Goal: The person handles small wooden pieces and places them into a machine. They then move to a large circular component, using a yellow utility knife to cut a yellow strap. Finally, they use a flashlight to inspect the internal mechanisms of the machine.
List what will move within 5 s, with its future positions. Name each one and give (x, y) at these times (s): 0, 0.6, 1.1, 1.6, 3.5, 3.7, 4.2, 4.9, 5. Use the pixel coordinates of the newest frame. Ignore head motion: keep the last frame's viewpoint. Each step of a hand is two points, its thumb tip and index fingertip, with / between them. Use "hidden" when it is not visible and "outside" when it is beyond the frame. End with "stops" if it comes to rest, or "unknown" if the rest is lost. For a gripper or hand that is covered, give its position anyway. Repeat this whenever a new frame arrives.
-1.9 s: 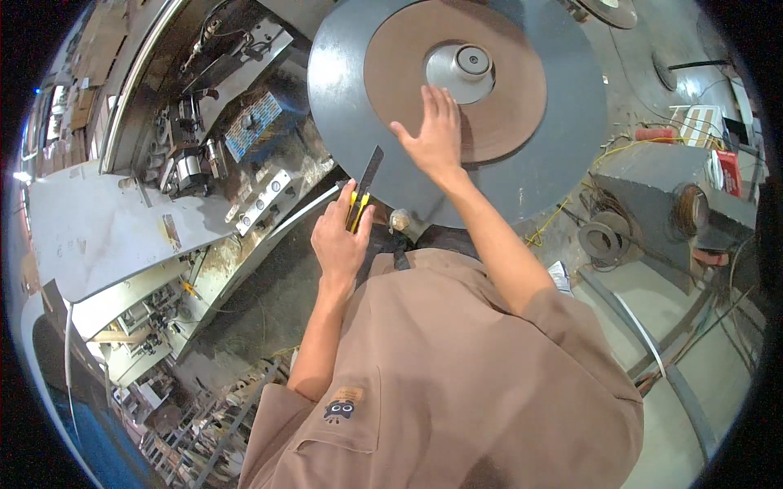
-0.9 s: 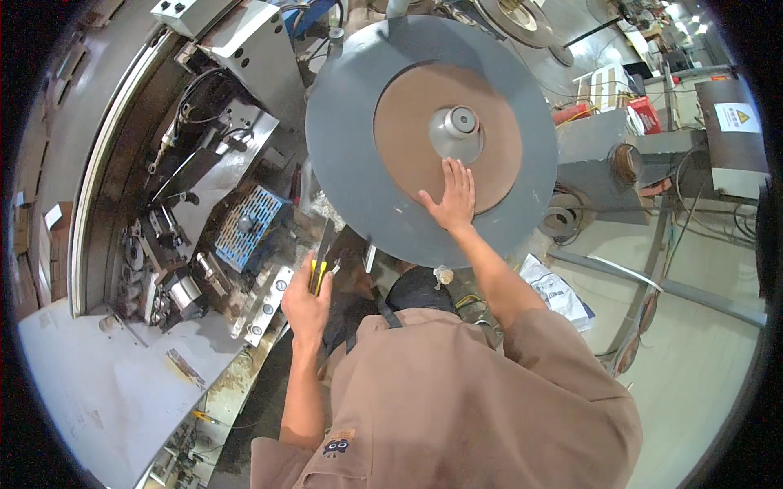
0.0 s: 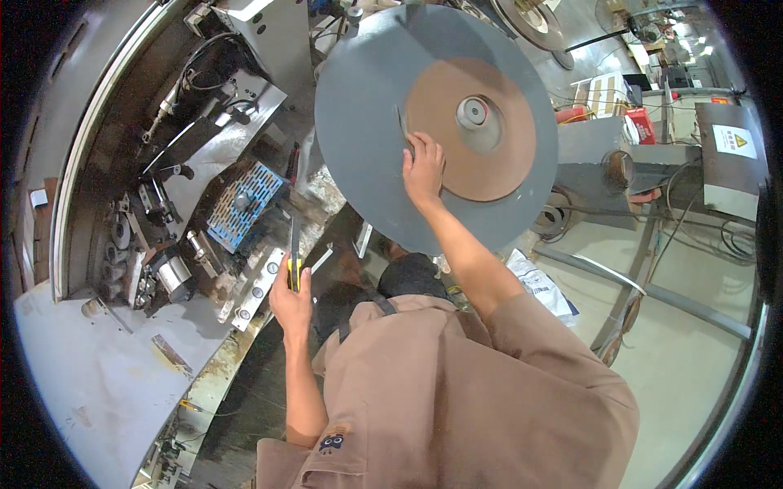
yellow and black utility knife: (294, 264) (340, 208) (392, 196) (360, 203) (355, 220) (352, 222) (328, 236) (336, 225) (341, 217)
left hand: (307, 271)/(288, 254) (357, 211)/(343, 200) (407, 203)/(399, 187) (377, 210)/(363, 199) (358, 220)/(348, 224) (358, 220)/(345, 223) (334, 233)/(335, 243) (342, 226)/(333, 228) (347, 223)/(334, 216)
right hand: (406, 152)/(410, 139) (415, 192)/(416, 190) (422, 205)/(423, 203) (401, 206)/(400, 204) (364, 184)/(368, 184) (363, 183)/(367, 182) (361, 181)/(365, 177) stops

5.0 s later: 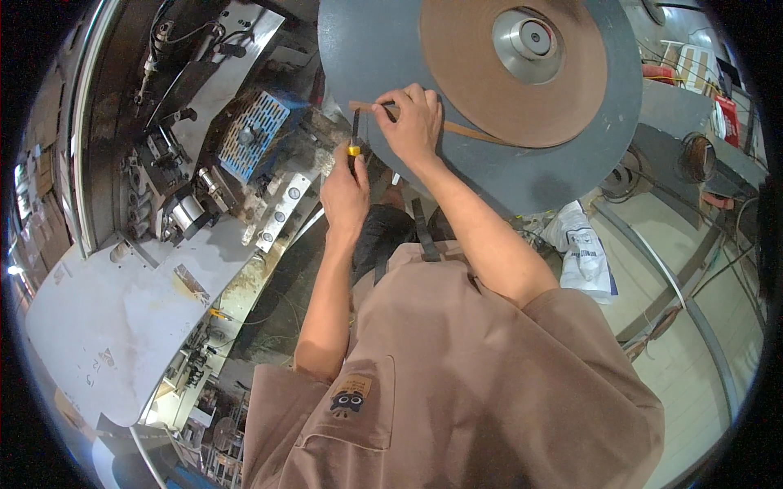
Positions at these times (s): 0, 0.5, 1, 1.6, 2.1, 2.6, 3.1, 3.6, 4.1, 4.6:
yellow and black utility knife: (354, 150) (363, 144) (365, 142) (366, 150) (328, 134) (349, 133) (352, 139) (338, 150) (269, 174) (372, 185)
left hand: (359, 158)/(347, 149) (367, 157)/(356, 140) (372, 158)/(358, 145) (368, 165)/(358, 153) (348, 130)/(340, 134) (368, 130)/(365, 126) (379, 135)/(369, 130) (363, 137)/(351, 133) (279, 157)/(277, 155) (397, 181)/(389, 172)
right hand: (379, 108)/(384, 103) (377, 109)/(385, 105) (377, 105)/(383, 106) (378, 108)/(385, 107) (377, 120)/(378, 110) (382, 139)/(385, 133) (392, 153)/(397, 149) (378, 156)/(381, 152) (396, 142)/(394, 123) (422, 200)/(422, 180)

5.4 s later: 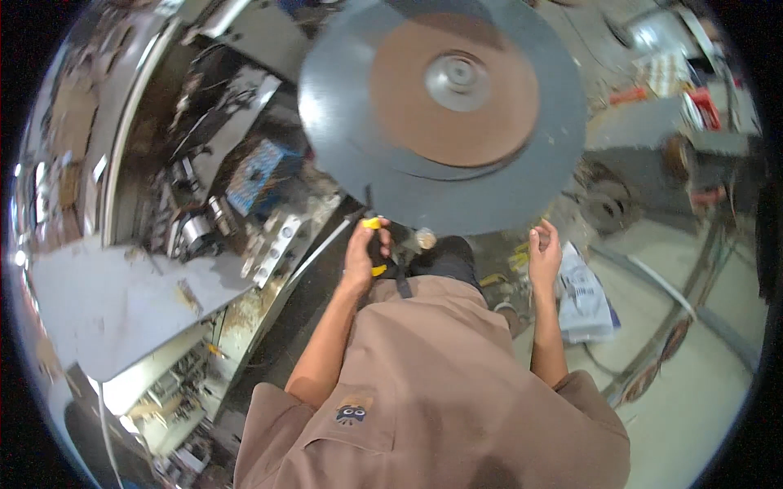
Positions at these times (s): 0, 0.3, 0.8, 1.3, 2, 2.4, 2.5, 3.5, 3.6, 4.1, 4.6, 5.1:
yellow and black utility knife: (373, 235) (381, 227) (281, 247) (235, 258) (189, 247) (186, 204) (186, 202) (181, 213) (180, 223) (202, 239) (182, 216) (186, 204)
left hand: (370, 226)/(386, 223) (385, 240)/(373, 223) (283, 260)/(290, 259) (236, 264)/(247, 271) (181, 249)/(183, 235) (180, 205)/(184, 201) (180, 203)/(184, 200) (179, 214)/(177, 208) (181, 225)/(174, 218) (212, 247)/(190, 229) (179, 216)/(181, 212) (181, 205)/(185, 200)
right hand: (529, 234)/(540, 224) (377, 213)/(380, 206) (268, 237)/(274, 232) (223, 251)/(229, 251) (197, 235)/(208, 233) (257, 212)/(264, 215) (267, 208)/(274, 212) (239, 204)/(249, 204) (210, 211)/(220, 204) (183, 216)/(198, 217) (333, 213)/(363, 226) (457, 261)/(477, 271)

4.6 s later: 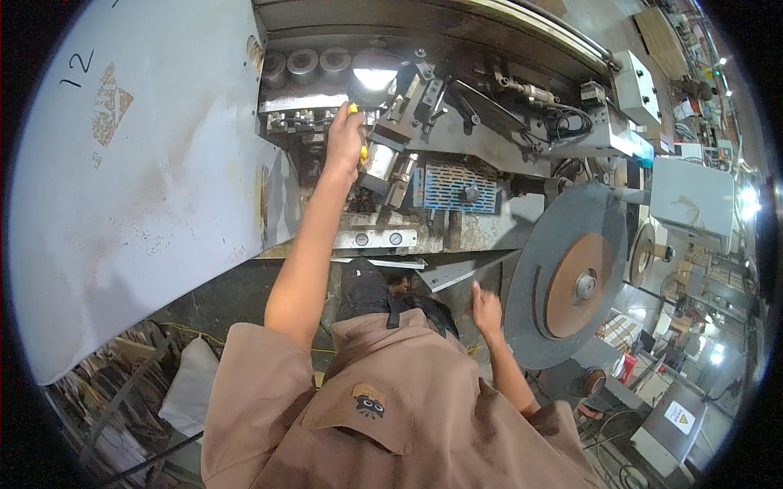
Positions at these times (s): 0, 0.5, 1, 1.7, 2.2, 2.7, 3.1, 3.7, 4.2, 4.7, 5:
yellow and black utility knife: (355, 114) (363, 106) (365, 106) (367, 107) (367, 105) (369, 104) (369, 105) (361, 98) (457, 257) (401, 200) (353, 112)
left hand: (363, 117)/(348, 102) (368, 104)/(357, 95) (370, 102)/(358, 94) (371, 97)/(358, 90) (372, 96)/(360, 89) (371, 94)/(367, 93) (371, 94)/(370, 95) (371, 100)/(354, 80) (446, 275)/(461, 236) (404, 215)/(391, 173) (360, 112)/(349, 101)
right hand: (475, 285)/(473, 306) (464, 354)/(465, 367) (465, 341)/(465, 357) (467, 335)/(464, 348) (465, 340)/(463, 353) (470, 334)/(466, 347) (470, 333)/(467, 346) (489, 299)/(484, 318) (474, 225)/(472, 227) (519, 241)/(499, 254) (481, 291)/(477, 312)

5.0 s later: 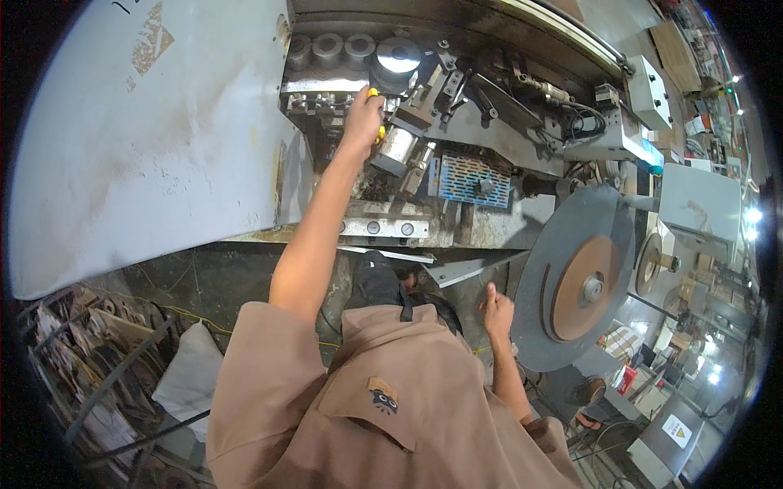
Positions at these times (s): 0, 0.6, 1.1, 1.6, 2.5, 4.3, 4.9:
yellow and black utility knife: (374, 98) (386, 93) (384, 92) (383, 91) (464, 263) (390, 94) (390, 93)
left hand: (382, 98)/(371, 88) (388, 87)/(376, 80) (385, 87)/(374, 78) (388, 87)/(376, 79) (452, 278)/(474, 243) (390, 83)/(390, 87) (393, 84)/(388, 83)
right hand: (491, 286)/(485, 307) (475, 347)/(471, 360) (481, 337)/(474, 351) (482, 336)/(474, 351) (494, 234)/(491, 247) (501, 309)/(499, 324) (501, 311)/(496, 327)

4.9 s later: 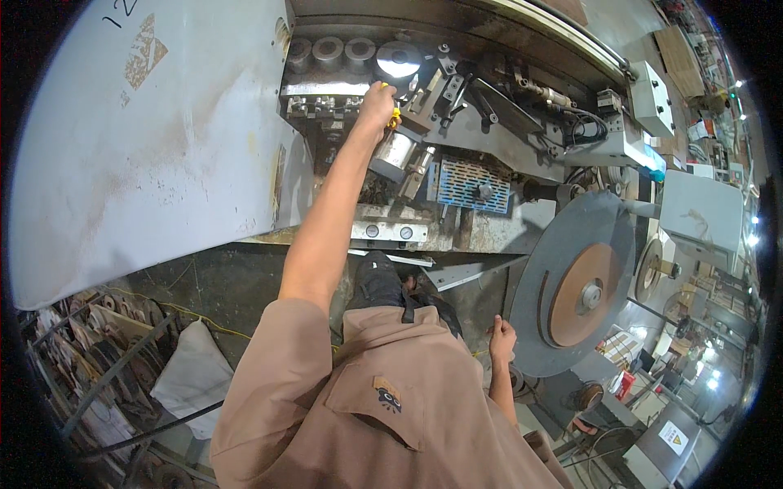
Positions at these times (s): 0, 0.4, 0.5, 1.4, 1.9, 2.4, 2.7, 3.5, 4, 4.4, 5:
yellow and black utility knife: (390, 97) (391, 98) (391, 98) (401, 109) (474, 294) (423, 291) (445, 245) (486, 123) (427, 63) (395, 52) (378, 52)
left hand: (392, 88)/(388, 87) (393, 88)/(388, 86) (392, 88)/(391, 89) (412, 118)/(398, 94) (462, 310)/(482, 272) (426, 283)/(428, 272) (426, 240)/(437, 238) (358, 68)/(364, 42) (350, 64)/(348, 45) (344, 67)/(346, 51) (347, 64)/(344, 55)
right hand: (498, 316)/(493, 331) (498, 317)/(493, 332) (498, 317)/(492, 330) (499, 310)/(491, 319) (502, 267)/(493, 268) (482, 298)/(481, 281) (460, 273)/(467, 244) (501, 125)/(506, 121) (420, 66)/(436, 48) (390, 64)/(397, 41) (381, 63)/(385, 47)

